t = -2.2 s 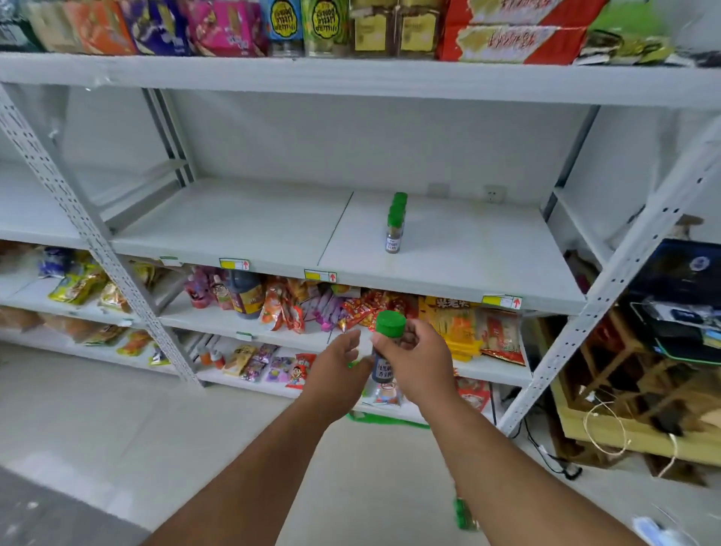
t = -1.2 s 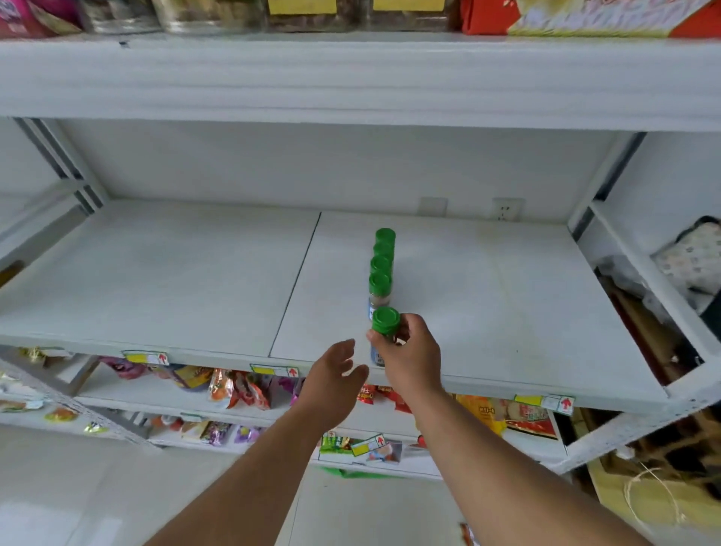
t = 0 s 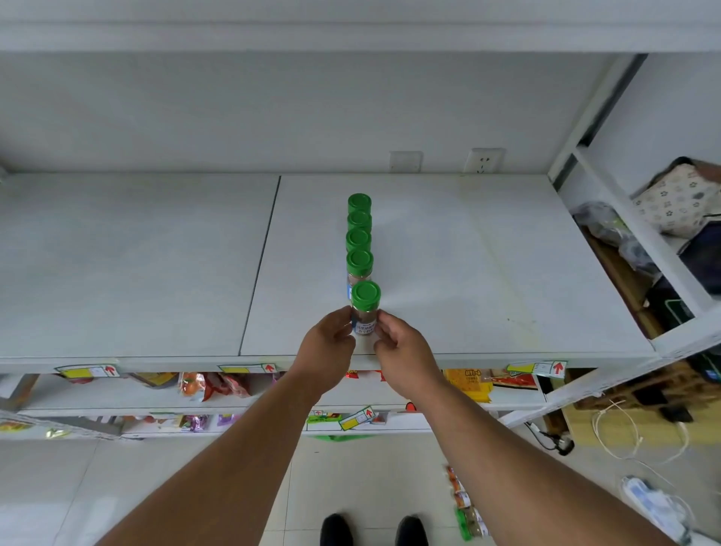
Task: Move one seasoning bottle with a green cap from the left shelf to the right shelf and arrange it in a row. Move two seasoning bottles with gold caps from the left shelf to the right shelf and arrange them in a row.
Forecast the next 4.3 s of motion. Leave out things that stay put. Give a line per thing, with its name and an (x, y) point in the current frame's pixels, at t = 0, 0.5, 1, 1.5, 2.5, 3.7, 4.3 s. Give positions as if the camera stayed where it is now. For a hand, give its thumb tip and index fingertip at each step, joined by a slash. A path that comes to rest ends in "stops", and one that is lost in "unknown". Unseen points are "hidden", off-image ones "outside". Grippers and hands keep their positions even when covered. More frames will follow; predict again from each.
left hand: (344, 345)/(358, 313) (342, 336)/(352, 299) (335, 332)/(320, 301) outside/(181, 534) unknown
right hand: (382, 343)/(368, 309) (377, 339)/(364, 303) (372, 346)/(371, 320) (264, 541)/(252, 487) unknown

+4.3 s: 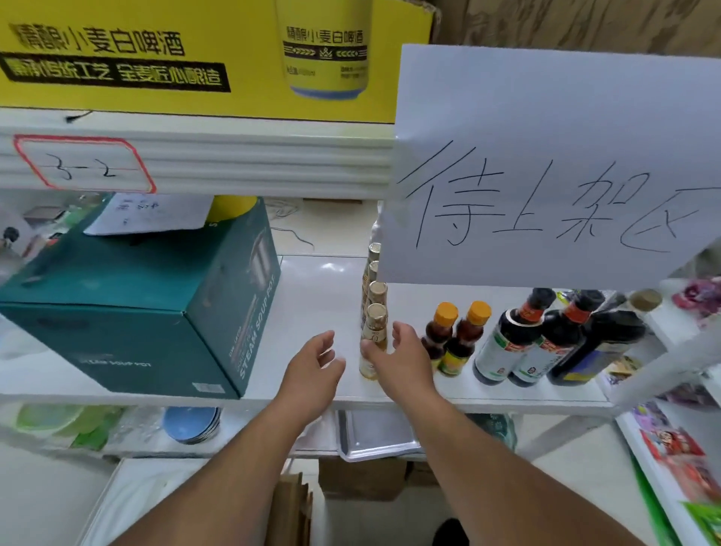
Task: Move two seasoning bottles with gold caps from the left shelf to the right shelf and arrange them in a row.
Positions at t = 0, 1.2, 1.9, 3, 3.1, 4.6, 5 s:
gold-capped seasoning bottle: (373, 343) (408, 357) (453, 402) outside outside outside outside
gold-capped seasoning bottle: (376, 299) (374, 320) (389, 373) outside outside outside outside
left hand: (340, 355)/(330, 327) (388, 318)/(375, 302) (402, 374)/(394, 348) outside outside outside outside
right hand: (369, 337)/(392, 322) (394, 350)/(409, 349) (442, 399)/(452, 393) outside outside outside outside

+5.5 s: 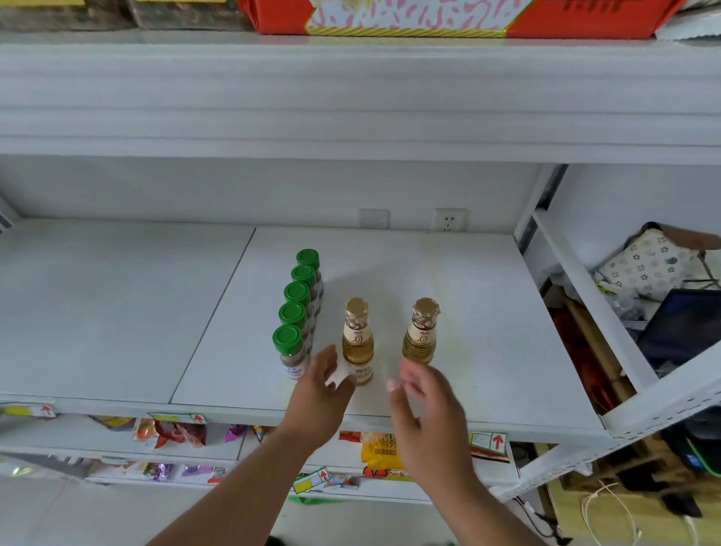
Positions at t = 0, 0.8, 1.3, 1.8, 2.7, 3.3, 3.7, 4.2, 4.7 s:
gold-capped seasoning bottle: (420, 338) (420, 338) (420, 338) (420, 338) (420, 338) (387, 333) (358, 301) (359, 298) (361, 294)
gold-capped seasoning bottle: (358, 342) (353, 325) (352, 276) (353, 262) (348, 243) stops
left hand: (354, 377)/(334, 345) (348, 352)/(345, 332) (355, 313)/(347, 294) (354, 297)/(346, 279) (387, 378)/(382, 351) (374, 382)/(381, 337) (354, 337)/(358, 304) (353, 338)/(356, 303) (355, 330)/(354, 298)
right hand: (391, 382)/(398, 359) (368, 350)/(371, 334) (363, 313)/(366, 297) (362, 295)/(362, 282) (444, 386)/(432, 376) (397, 363)/(395, 336) (361, 327)/(363, 306) (361, 322)/(357, 302) (361, 318)/(358, 298)

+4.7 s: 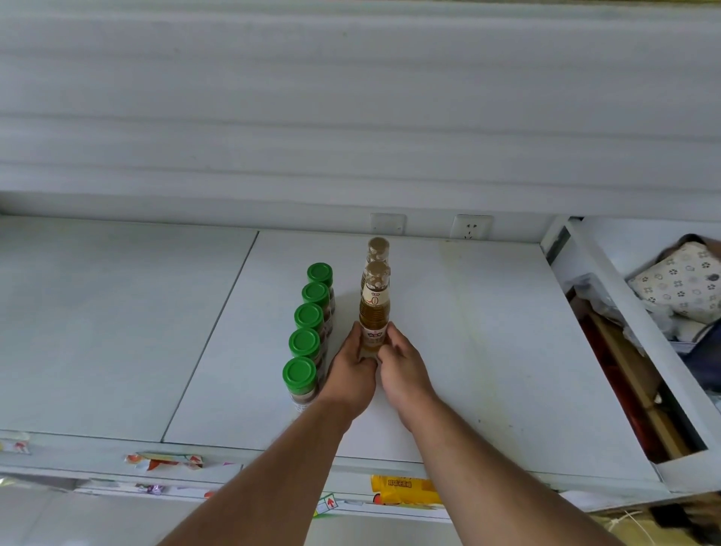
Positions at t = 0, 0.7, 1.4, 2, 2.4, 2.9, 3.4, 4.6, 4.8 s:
gold-capped seasoning bottle: (374, 308) (372, 328) stops
left hand: (374, 358)/(372, 321) (344, 438)/(331, 396) unknown
right hand: (381, 345)/(376, 319) (364, 408)/(362, 383) unknown

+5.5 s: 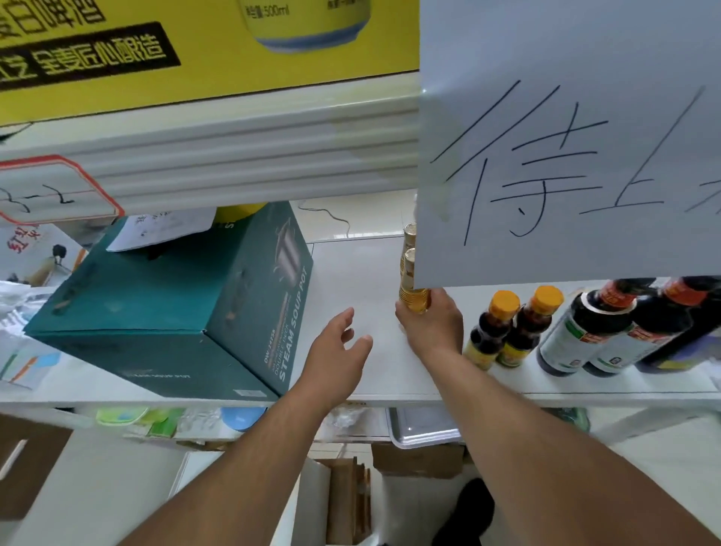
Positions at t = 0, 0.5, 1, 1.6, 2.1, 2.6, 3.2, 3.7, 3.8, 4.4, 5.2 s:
gold-capped seasoning bottle: (413, 288) (421, 335) (432, 330) (420, 342) (495, 426) outside hidden hidden hidden hidden hidden
gold-capped seasoning bottle: (408, 242) (408, 242) (413, 264) (371, 301) (410, 389) outside hidden hidden hidden hidden hidden
left hand: (367, 331)/(351, 302) (391, 291)/(368, 264) (428, 275)/(416, 256) (384, 315)/(375, 293) (426, 414)/(419, 375) outside unknown
right hand: (401, 300)/(414, 299) (399, 343)/(421, 335) (412, 333)/(435, 327) (399, 350)/(420, 340) (466, 437)/(487, 429) outside unknown

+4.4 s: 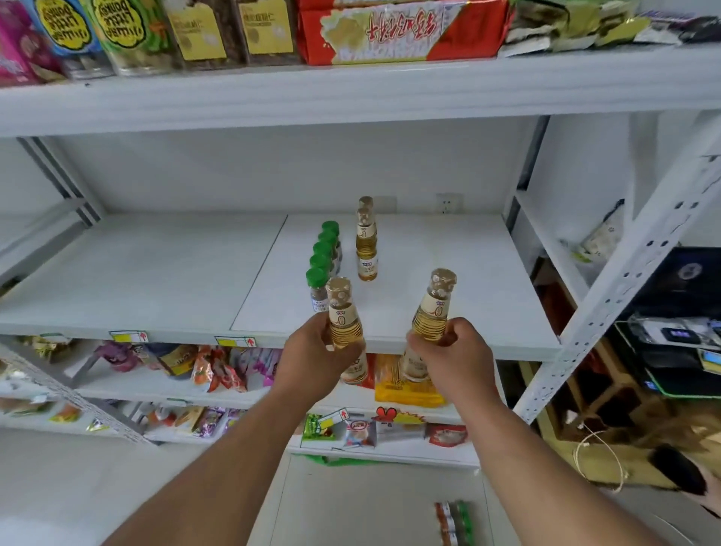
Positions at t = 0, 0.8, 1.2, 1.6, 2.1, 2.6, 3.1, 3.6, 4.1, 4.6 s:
gold-capped seasoning bottle: (427, 325) (420, 274) (422, 277) stops
gold-capped seasoning bottle: (347, 331) (366, 283) (366, 285) (366, 284) (367, 287) (366, 281) (365, 264) (365, 261) stops
left hand: (360, 342)/(349, 325) (375, 293)/(368, 277) (374, 293)/(368, 277) (375, 296)/(366, 276) (352, 314)/(352, 298) (353, 317)/(364, 293) (357, 300)/(368, 275) (357, 298)/(363, 272) (363, 299)/(363, 280) (404, 314)/(402, 295)
right hand: (411, 330)/(430, 330) (407, 282)/(425, 282) (409, 285)/(427, 283) (405, 292)/(427, 286) (397, 298)/(394, 299) (377, 296)/(377, 288) (373, 277)/(374, 271) (372, 273)/(377, 265) (373, 277)/(379, 268) (448, 308)/(437, 299)

